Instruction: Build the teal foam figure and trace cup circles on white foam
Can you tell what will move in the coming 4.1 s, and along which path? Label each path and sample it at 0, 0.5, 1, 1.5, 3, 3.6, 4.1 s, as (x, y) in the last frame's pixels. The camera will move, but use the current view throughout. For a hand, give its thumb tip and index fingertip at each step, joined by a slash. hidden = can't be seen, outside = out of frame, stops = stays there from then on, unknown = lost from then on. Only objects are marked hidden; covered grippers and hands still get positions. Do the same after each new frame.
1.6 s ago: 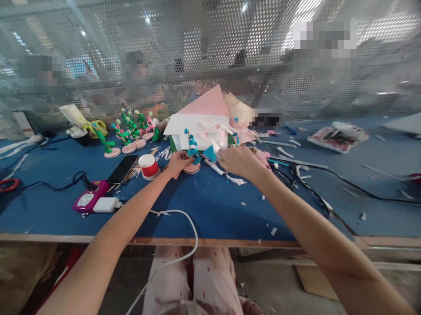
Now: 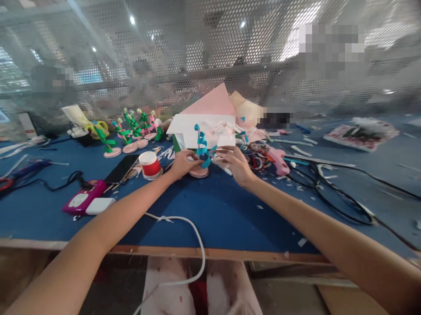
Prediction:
right hand: (221, 155)/(223, 149) (209, 166)/(217, 155) (207, 164)/(214, 156) (211, 174)/(212, 160) (209, 177)/(211, 161) stops

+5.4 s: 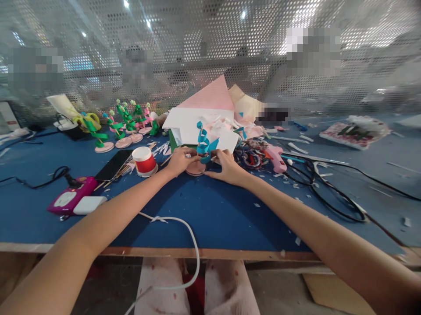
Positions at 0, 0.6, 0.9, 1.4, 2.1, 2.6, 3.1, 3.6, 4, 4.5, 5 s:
teal spiral foam figure on pink base: (202, 148) (202, 148) (202, 147) (201, 148) (199, 147) (199, 148) (199, 147) (199, 148) (200, 147) (192, 137) (179, 112)
left hand: (202, 156)/(199, 159) (201, 158)/(198, 160) (202, 158)/(198, 158) (204, 157)/(198, 146) (196, 156)/(199, 145) (186, 143)/(192, 140) (195, 156)/(194, 141) (203, 157)/(194, 142) (202, 155)/(195, 144) (195, 148)/(188, 136) (185, 126)/(175, 113)
right hand: (203, 173)/(208, 157) (205, 174)/(210, 157) (204, 174)/(209, 156) (205, 171)/(211, 152) (205, 171)/(210, 154) (207, 168)/(210, 153) (209, 164)/(210, 152) (208, 164)/(210, 153) (208, 165)/(210, 154) (205, 168)/(207, 155) (205, 168)/(206, 155)

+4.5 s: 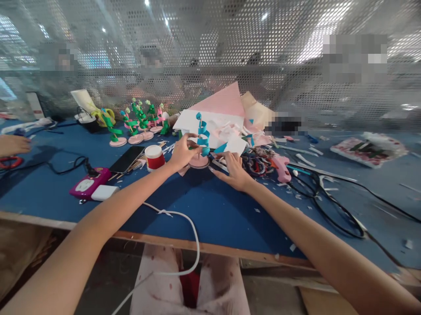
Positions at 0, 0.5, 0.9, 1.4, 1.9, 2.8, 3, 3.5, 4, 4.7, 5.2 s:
teal spiral foam figure on pink base: (202, 140) (192, 116) (163, 93) (160, 124) (159, 124) (158, 122) (158, 122) (159, 123) (163, 121) stops
left hand: (203, 150)/(198, 138) (196, 129)/(187, 116) (166, 107)/(160, 99) (161, 131)/(157, 125) (162, 132)/(158, 126) (149, 118)/(146, 112) (155, 116)/(150, 107) (162, 132)/(158, 127) stops
right hand: (212, 170)/(214, 158) (211, 170)/(213, 158) (211, 169)/(214, 157) (211, 169)/(212, 157) (202, 175)/(203, 160) (209, 169)/(209, 156) stops

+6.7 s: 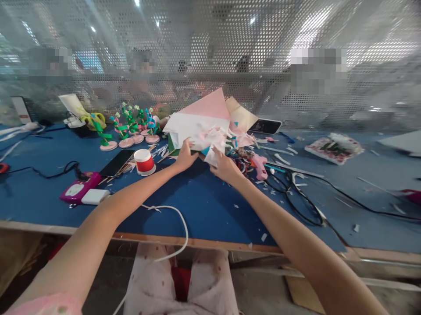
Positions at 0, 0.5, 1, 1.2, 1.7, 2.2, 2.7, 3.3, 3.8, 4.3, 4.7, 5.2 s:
small white foam rectangle: (214, 156) (207, 157) (207, 148) (209, 152) (209, 152) (209, 152) (209, 152) (209, 152) (209, 152) hidden hidden hidden
teal foam square: (205, 151) (197, 151) (194, 151) (194, 150) (199, 159) (178, 152) (168, 151) (155, 150) stops
left hand: (196, 154)/(190, 137) (198, 146)/(201, 146) (194, 154)/(187, 140) (192, 153)/(184, 137) (202, 166)/(204, 152) (183, 158)/(173, 140) (185, 152)/(183, 142) (192, 142)/(179, 131) (195, 138)/(178, 125) unknown
right hand: (212, 165)/(211, 147) (212, 164)/(201, 150) (218, 158)/(207, 147) (214, 166)/(203, 153) (208, 158)/(209, 159) (212, 158)/(212, 154) (209, 160)/(210, 154) (210, 162)/(202, 150) (218, 155)/(209, 144) (212, 159)/(204, 149) (213, 158)/(207, 147) (215, 159)/(208, 147)

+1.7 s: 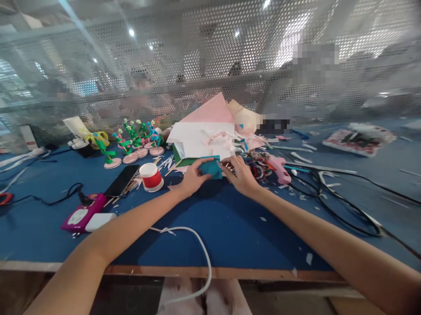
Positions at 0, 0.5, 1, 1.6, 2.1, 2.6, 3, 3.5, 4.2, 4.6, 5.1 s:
small white foam rectangle: (224, 157) (224, 157) (224, 157) (224, 157) (224, 157) hidden hidden hidden hidden (220, 157) (214, 198)
teal foam square: (210, 168) (185, 162) (175, 163) (161, 164) stops
large notched white foam sheet: (201, 139) (201, 139) (201, 139) (205, 137) (203, 137) (202, 137) (202, 136) (201, 131) (175, 91) (203, 100) (220, 116)
left hand: (214, 175)/(213, 159) (192, 169)/(178, 151) (193, 162)/(190, 151) (198, 150)/(183, 140) (201, 146)/(182, 135) unknown
right hand: (220, 166)/(221, 167) (224, 165)/(223, 162) (220, 168)/(220, 161) (221, 170)/(211, 158) (230, 162)/(218, 151) (224, 167)/(213, 157) (225, 165)/(216, 154) (226, 166)/(217, 154) (228, 165)/(217, 153) (229, 153)/(223, 143) (235, 147)/(240, 149)

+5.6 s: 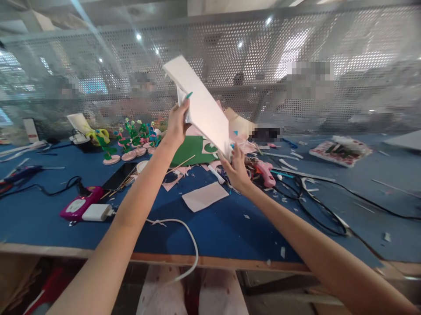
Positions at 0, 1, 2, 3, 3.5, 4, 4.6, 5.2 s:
large notched white foam sheet: (202, 105) (220, 112) (218, 153) (251, 130) (249, 124) (237, 120) (234, 120) (232, 125)
crumpled white backing paper: (184, 103) (221, 127) (220, 151) (195, 141) (209, 158) (216, 158) (200, 142) (189, 124)
left hand: (192, 99)/(194, 98) (224, 120)/(229, 125) (225, 149)/(222, 154) (191, 115)/(187, 121) (209, 167)/(203, 159) (211, 163)/(214, 161) (197, 141)/(195, 139) (190, 130)/(195, 121)
right hand: (217, 158)/(230, 142) (223, 154)/(220, 155) (233, 149)/(223, 150) (251, 142)/(250, 139) (231, 149)/(234, 140) (222, 151)/(221, 147) (223, 153)/(222, 146) (223, 155)/(224, 148)

